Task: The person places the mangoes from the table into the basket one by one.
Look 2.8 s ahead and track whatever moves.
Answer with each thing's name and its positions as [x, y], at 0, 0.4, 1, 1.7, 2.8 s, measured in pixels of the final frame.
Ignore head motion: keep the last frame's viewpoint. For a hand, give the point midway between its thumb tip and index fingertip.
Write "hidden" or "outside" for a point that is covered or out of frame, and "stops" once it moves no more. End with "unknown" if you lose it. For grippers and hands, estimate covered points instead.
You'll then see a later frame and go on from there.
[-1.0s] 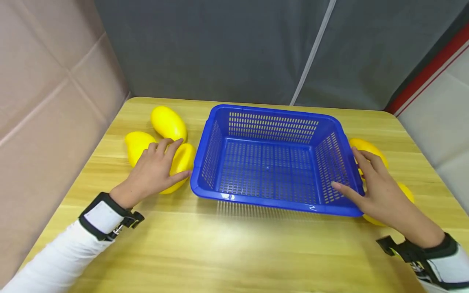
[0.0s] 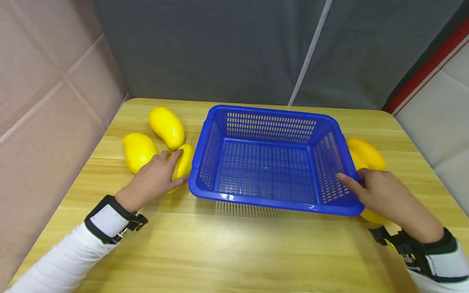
yellow mango: [177, 168] [177, 166] [171, 145] [189, 123] [239, 124]
left hand: [182, 164] [180, 163] [171, 142] [187, 121] [238, 119]

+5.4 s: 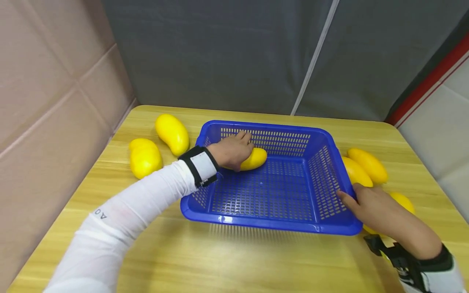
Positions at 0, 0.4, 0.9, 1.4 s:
left hand: [246, 157] [245, 159] [247, 157] [241, 145]

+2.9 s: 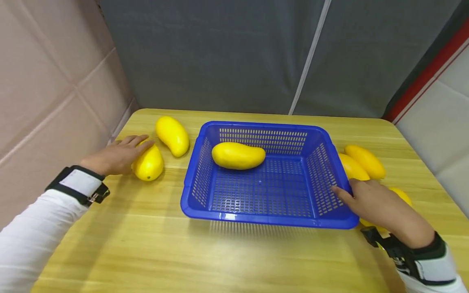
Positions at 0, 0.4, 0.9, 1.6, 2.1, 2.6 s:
yellow mango: [148, 160] [148, 161] [148, 161] [148, 159] [153, 140] [170, 111]
left hand: [142, 157] [146, 156] [153, 163] [147, 160] [150, 141] [166, 114]

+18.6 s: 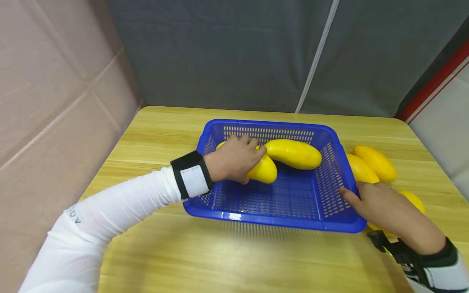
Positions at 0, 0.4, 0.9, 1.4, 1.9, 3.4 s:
yellow mango: [253, 165] [252, 170] [247, 174] [244, 176] [243, 178] [245, 179]
left hand: [255, 165] [255, 172] [253, 176] [252, 179] [251, 182] [252, 174]

